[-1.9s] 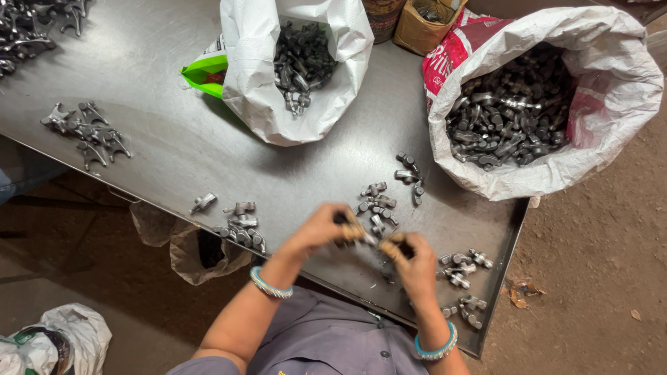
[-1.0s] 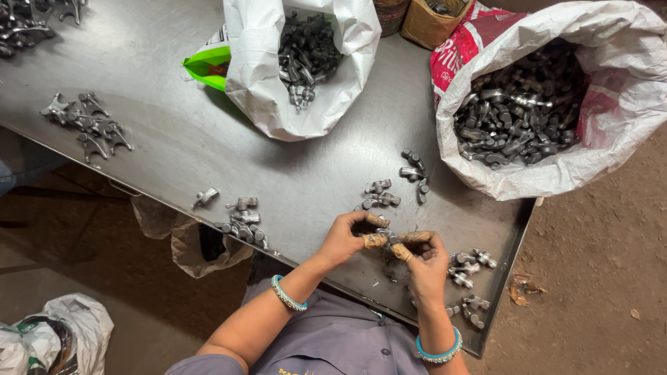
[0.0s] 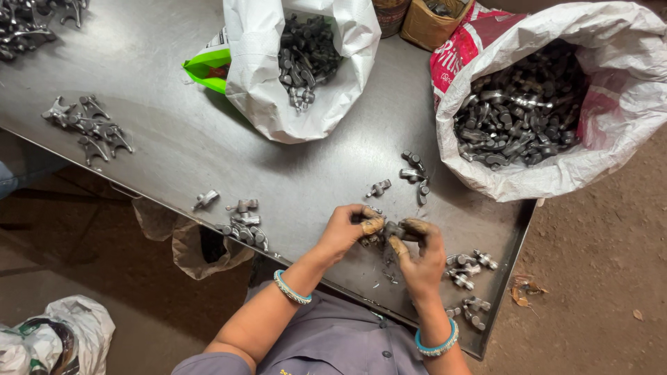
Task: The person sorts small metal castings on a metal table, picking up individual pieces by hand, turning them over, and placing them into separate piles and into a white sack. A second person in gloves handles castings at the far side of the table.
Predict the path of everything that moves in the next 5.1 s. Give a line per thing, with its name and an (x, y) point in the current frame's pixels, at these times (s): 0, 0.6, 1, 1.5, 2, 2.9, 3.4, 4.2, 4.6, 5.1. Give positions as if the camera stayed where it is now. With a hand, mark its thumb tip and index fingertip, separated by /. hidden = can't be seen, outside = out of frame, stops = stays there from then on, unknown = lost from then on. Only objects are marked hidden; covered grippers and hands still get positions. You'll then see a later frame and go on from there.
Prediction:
small metal rocker casting: (392, 229) (369, 210) hidden hidden hidden hidden hidden hidden hidden hidden
small metal rocker casting: (381, 228) (381, 228) (380, 220) (405, 244) (398, 242) hidden hidden hidden hidden hidden
small metal rocker casting: hidden hidden hidden (389, 223) (389, 223) (381, 222) (404, 234) (397, 248) (392, 248) hidden
left hand: (382, 221)/(383, 216) (359, 201)/(357, 200) (362, 197)/(361, 180) (384, 241)/(382, 220) (381, 237)/(382, 235) (428, 188)/(435, 160) (400, 250)/(399, 225) (386, 241)/(386, 239) (388, 235)/(386, 235) (375, 197)/(375, 180)
right hand: (395, 239)/(412, 224) (390, 242)/(411, 223) (370, 226)/(382, 214) (417, 249)/(427, 234) (414, 247)/(413, 235) (381, 238)/(376, 226) (417, 245)/(424, 231) (415, 248)/(414, 240) (404, 244)/(407, 244) (404, 172)/(409, 153)

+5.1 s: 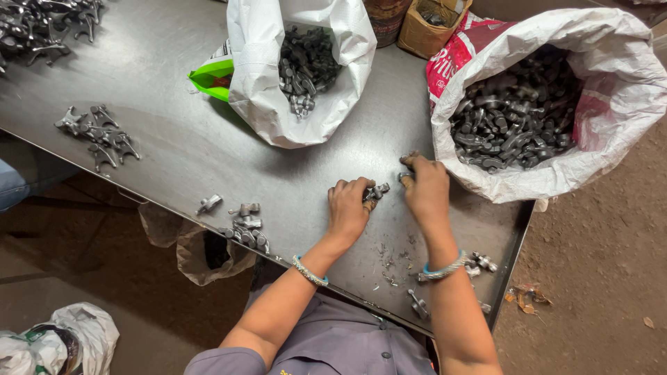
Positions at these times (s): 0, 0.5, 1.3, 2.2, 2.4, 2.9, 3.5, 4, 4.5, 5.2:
small metal rocker casting: (376, 192) (383, 215) (359, 182) hidden hidden hidden hidden hidden hidden hidden
small metal rocker casting: (406, 175) (395, 190) (388, 212) (388, 212) (388, 212) (389, 220) (401, 222) (394, 238) hidden hidden
small metal rocker casting: hidden hidden (392, 221) (404, 241) (404, 243) (363, 212) hidden hidden hidden hidden
small metal rocker casting: (410, 165) (410, 165) (410, 165) (410, 165) (410, 165) (410, 165) (410, 165) (405, 206) (399, 250) (316, 119)
left hand: (373, 201)/(373, 185) (368, 219)/(368, 211) (343, 183)/(345, 170) (385, 239)/(385, 234) (385, 239)/(388, 237) (360, 204)/(356, 203) (389, 239)/(389, 215) (388, 237)/(386, 232) (359, 184)/(356, 159) (323, 139)/(323, 132)
right hand: (401, 176)/(406, 158) (392, 230)/(394, 203) (397, 217)/(405, 205) (422, 245)/(423, 233) (421, 246)/(419, 236) (392, 244)/(402, 228) (416, 229)/(421, 218) (410, 249)/(411, 238) (392, 259)/(409, 241) (394, 244)/(411, 230)

